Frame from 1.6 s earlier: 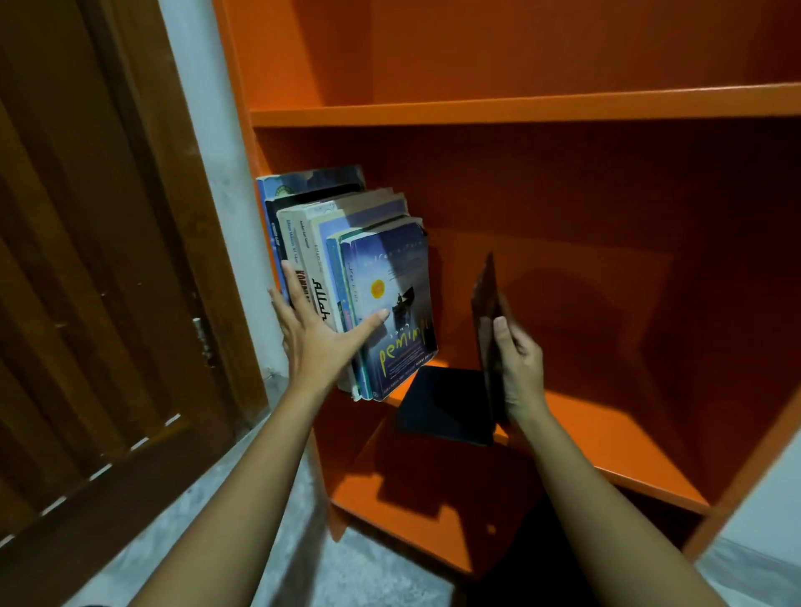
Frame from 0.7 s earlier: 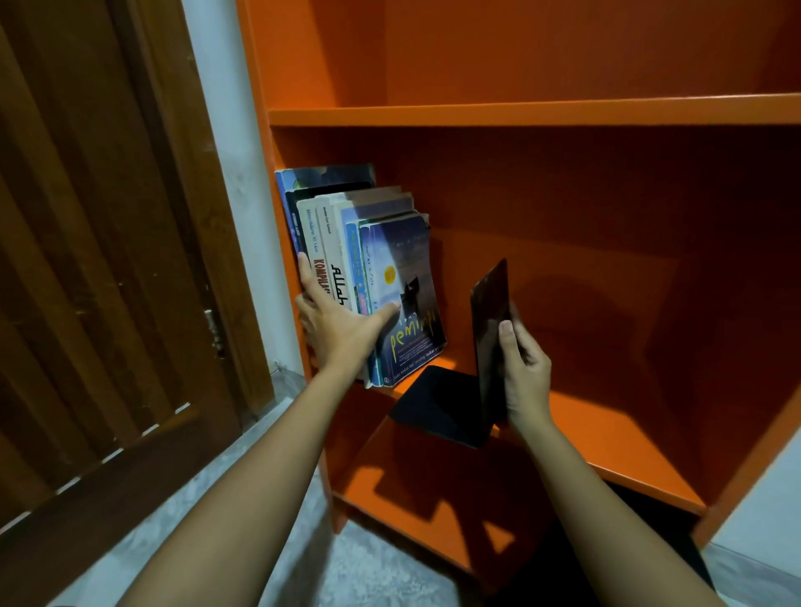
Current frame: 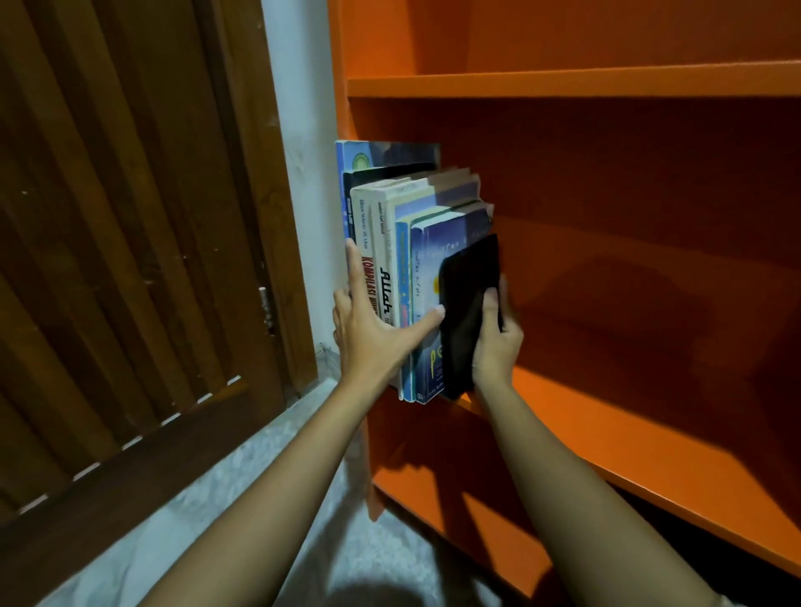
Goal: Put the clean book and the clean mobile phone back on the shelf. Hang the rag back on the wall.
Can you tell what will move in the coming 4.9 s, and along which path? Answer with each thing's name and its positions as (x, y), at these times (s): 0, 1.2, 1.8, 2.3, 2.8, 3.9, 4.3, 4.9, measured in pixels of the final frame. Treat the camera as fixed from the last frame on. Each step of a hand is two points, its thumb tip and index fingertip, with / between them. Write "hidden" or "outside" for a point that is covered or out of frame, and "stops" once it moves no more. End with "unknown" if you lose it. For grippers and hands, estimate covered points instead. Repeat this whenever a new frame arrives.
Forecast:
bunch of books: (407, 263) hidden (423, 247) (398, 253) stops
black metal bookend: (466, 313) hidden (454, 295) stops

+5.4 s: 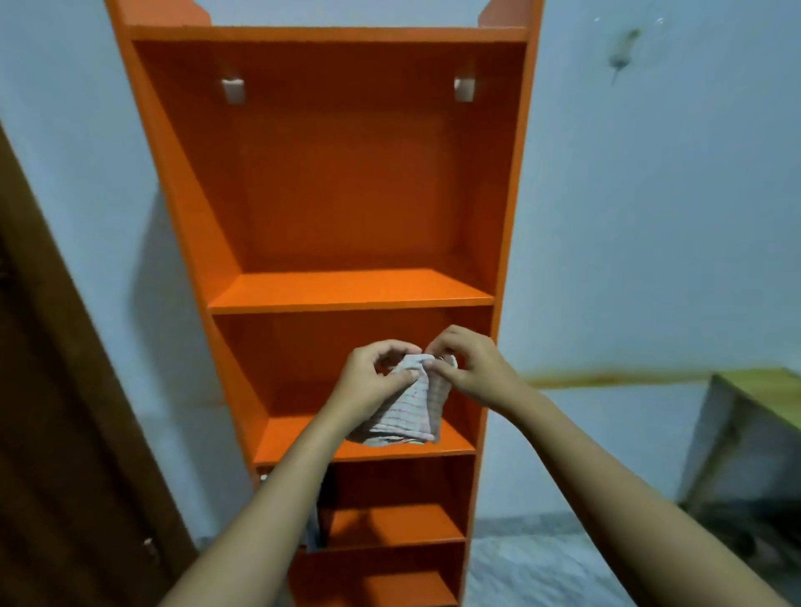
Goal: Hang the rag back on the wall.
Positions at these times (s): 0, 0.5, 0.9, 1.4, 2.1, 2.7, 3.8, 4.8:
pink checked rag: (408, 403) (594, 390) (704, 353) (743, 296) (621, 112) (599, 94) (608, 108) (610, 106)
left hand: (418, 375)/(423, 357) (612, 354)/(590, 362) (712, 334)/(696, 322) (721, 274)/(714, 269) (612, 77)/(613, 72) (591, 53)/(591, 47) (614, 86)/(610, 62) (609, 101)/(607, 86)
right hand: (426, 362)/(427, 360) (626, 331)/(629, 336) (729, 320)/(720, 318) (770, 288)/(760, 272) (635, 95)/(642, 85) (608, 68)/(610, 62) (626, 67)/(617, 67) (629, 89)/(630, 70)

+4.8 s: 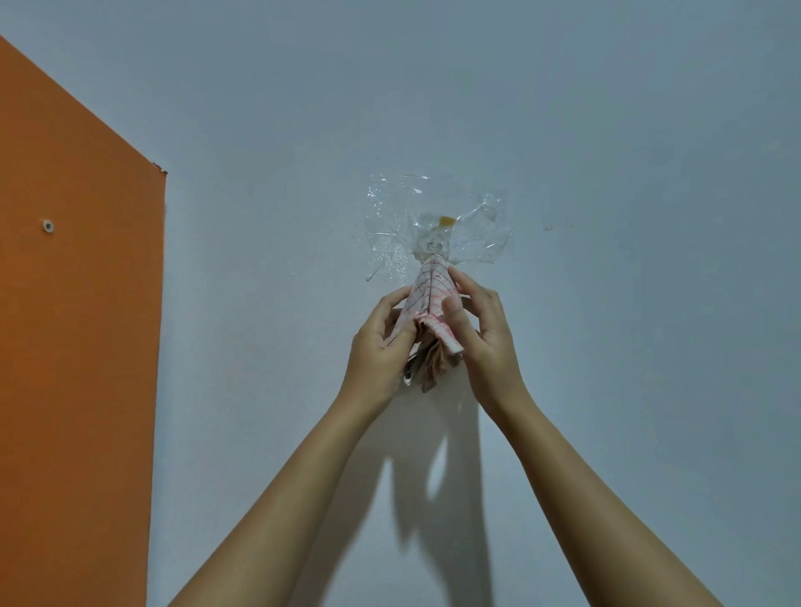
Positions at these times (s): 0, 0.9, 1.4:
left hand: (420, 313)/(419, 289) (395, 327)/(401, 309) (394, 310)/(399, 294)
right hand: (441, 297)/(445, 265) (441, 331)/(445, 295) (464, 322)/(463, 299)

